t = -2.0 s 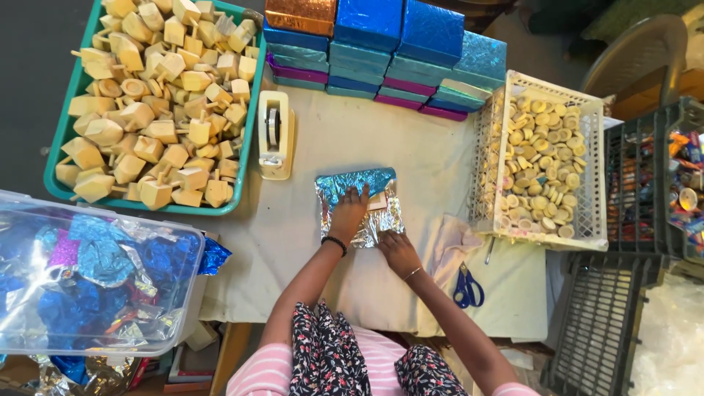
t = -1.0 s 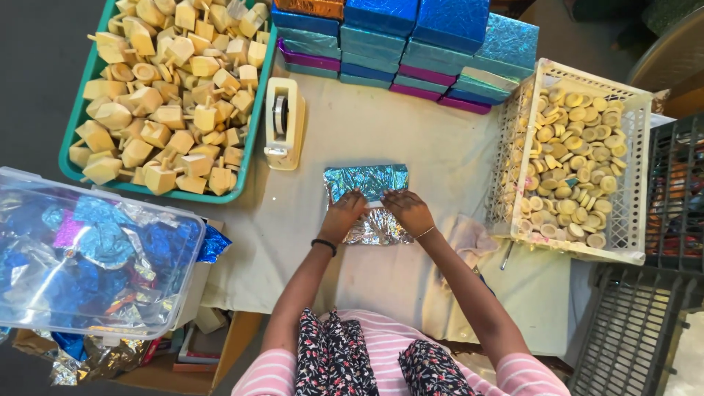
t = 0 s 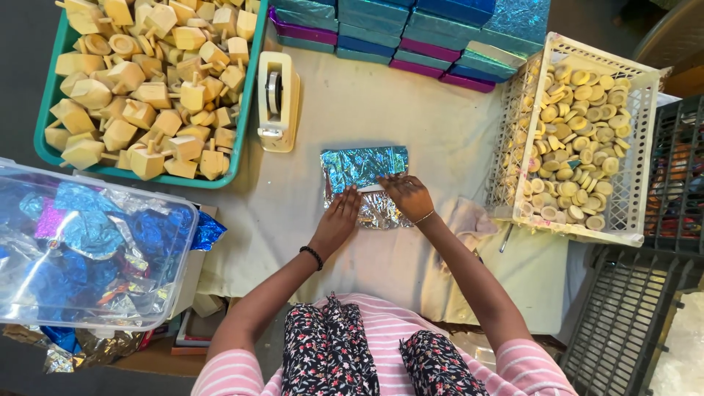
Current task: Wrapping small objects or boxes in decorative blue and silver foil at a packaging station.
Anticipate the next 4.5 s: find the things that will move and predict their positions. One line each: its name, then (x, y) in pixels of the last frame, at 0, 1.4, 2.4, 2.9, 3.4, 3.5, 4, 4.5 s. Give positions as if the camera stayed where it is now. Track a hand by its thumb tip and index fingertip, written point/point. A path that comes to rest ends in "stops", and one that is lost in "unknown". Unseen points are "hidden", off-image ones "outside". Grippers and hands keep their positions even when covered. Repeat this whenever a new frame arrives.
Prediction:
small box in shiny light-blue foil wrapping: (366, 185) (364, 165) stops
left hand: (348, 211)/(357, 190) (329, 170)/(307, 160) (354, 174)/(349, 161) (343, 171)/(350, 166) (351, 169)/(354, 167) (348, 166)/(352, 164) (333, 159)/(335, 152) (358, 205)/(364, 179)
right hand: (389, 189)/(379, 176) (382, 169)/(392, 169) (382, 171)/(394, 170) (382, 169)/(395, 169) (381, 171)/(391, 168) (381, 170)/(392, 166) (381, 170)/(391, 168) (384, 174)/(393, 172)

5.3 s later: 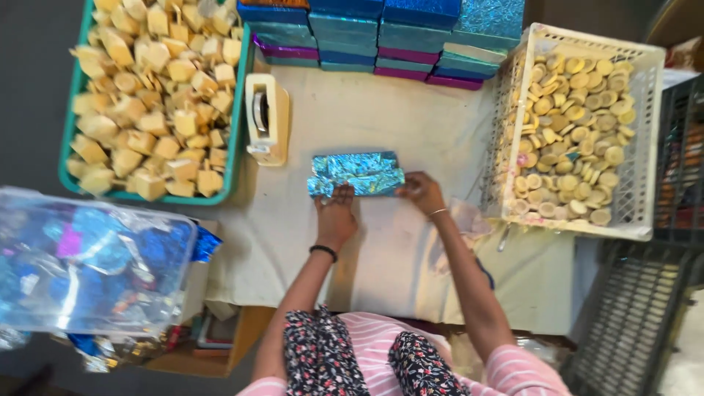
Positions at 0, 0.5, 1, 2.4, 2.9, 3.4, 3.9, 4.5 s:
small box in shiny light-blue foil wrapping: (355, 176) (359, 177) (376, 181) (368, 176) (359, 177) (358, 177) (354, 176) (373, 189)
left hand: (346, 214)/(350, 186) (348, 214)/(351, 190) (367, 214)/(368, 193) (338, 208)/(337, 181) (351, 216)/(357, 191) (347, 215)/(354, 189) (348, 212)/(355, 187) (348, 197)/(359, 183)
right hand: (397, 191)/(406, 178) (423, 177)/(424, 176) (278, 149)/(281, 147) (287, 160)/(294, 160) (361, 182)/(366, 178) (364, 177)/(368, 175) (358, 173)/(378, 152) (382, 207)/(393, 219)

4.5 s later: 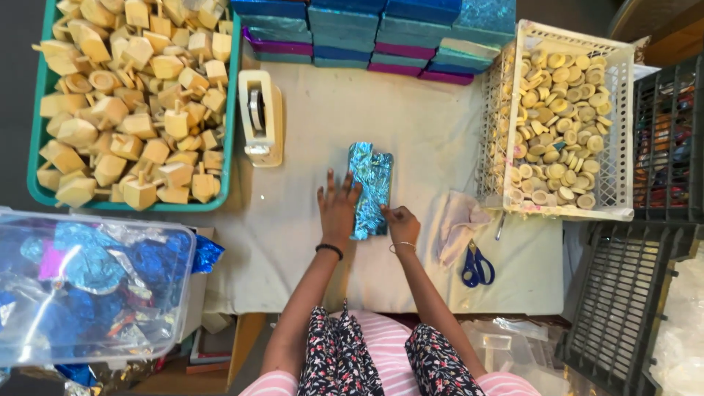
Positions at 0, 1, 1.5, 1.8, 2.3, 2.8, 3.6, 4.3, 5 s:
small box in shiny light-blue foil wrapping: (371, 190) (367, 186) (367, 186) (367, 186) (367, 186) (356, 185) (342, 165) (344, 171) (346, 172)
right hand: (380, 207)/(391, 218) (388, 220)/(389, 216) (386, 213)/(386, 209) (387, 213)/(387, 208) (392, 200)/(391, 193) (371, 185)/(378, 182) (337, 183)/(349, 160) (341, 152)/(338, 151) (349, 150)/(341, 149)

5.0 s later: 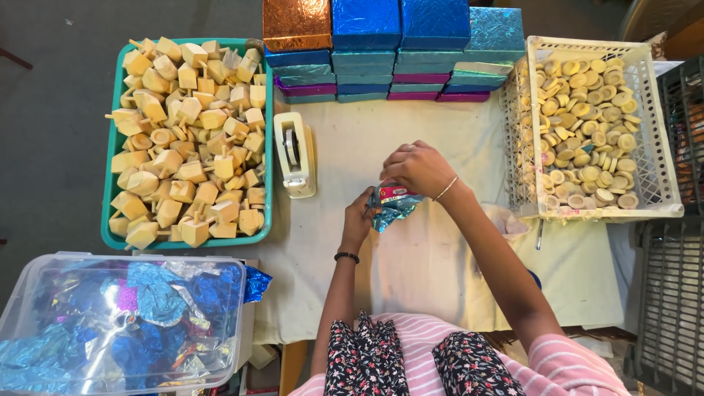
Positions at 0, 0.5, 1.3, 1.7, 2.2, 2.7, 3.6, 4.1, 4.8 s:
left hand: (375, 207)/(374, 187) (373, 209)/(372, 188) (388, 206)/(378, 183) (387, 196)/(381, 183) (378, 183)/(383, 179) (388, 237)/(389, 201) (391, 230)/(388, 195) (393, 228)/(390, 196) (396, 227)/(391, 195)
right hand: (395, 183)/(387, 183) (388, 185)/(385, 185) (405, 221)/(424, 170) (390, 196)/(410, 169) (390, 189)/(412, 172) (394, 188)/(413, 173) (406, 197)/(423, 174) (410, 205)/(418, 180) (436, 184)/(437, 179)

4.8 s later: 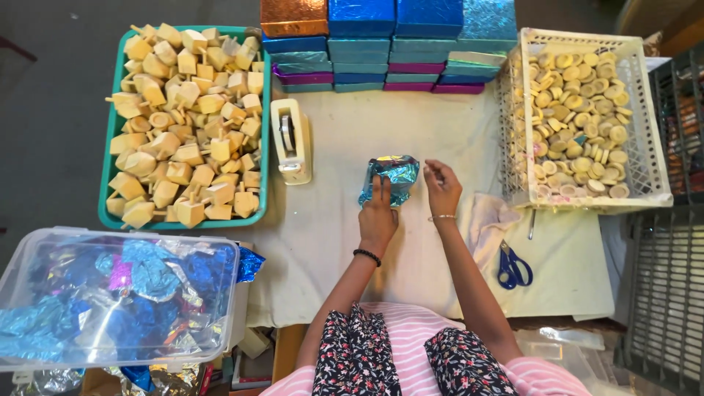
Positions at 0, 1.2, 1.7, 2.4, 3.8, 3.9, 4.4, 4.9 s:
left hand: (388, 210)/(383, 177) (388, 209)/(387, 176) (387, 211)/(389, 176) (391, 202)/(405, 169) (393, 206)/(400, 170) stops
right hand: (427, 168)/(428, 163) (408, 175)/(417, 168) (425, 177)/(422, 167) (420, 184)/(416, 170) (412, 169)/(413, 156) (407, 173)/(407, 158) (409, 167)/(403, 159) (404, 168)/(400, 156)

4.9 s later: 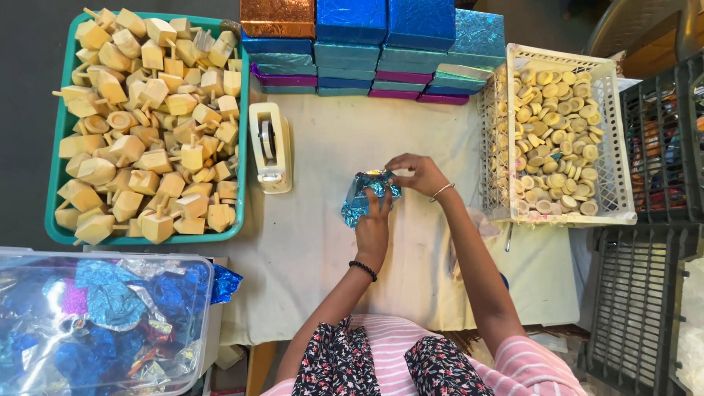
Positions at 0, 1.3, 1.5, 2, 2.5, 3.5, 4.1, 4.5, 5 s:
left hand: (371, 217)/(384, 185) (382, 217)/(371, 190) (380, 217)/(370, 190) (363, 205)/(363, 191) (364, 191)/(356, 189) (369, 188)/(365, 182) stops
right hand: (391, 181)/(387, 169) (399, 193)/(384, 187) (397, 195)/(381, 188) (396, 196)/(378, 190) (395, 196)/(379, 190) (393, 192)/(403, 169) (399, 185)/(394, 175) (398, 179)/(396, 177) (390, 185)/(392, 177)

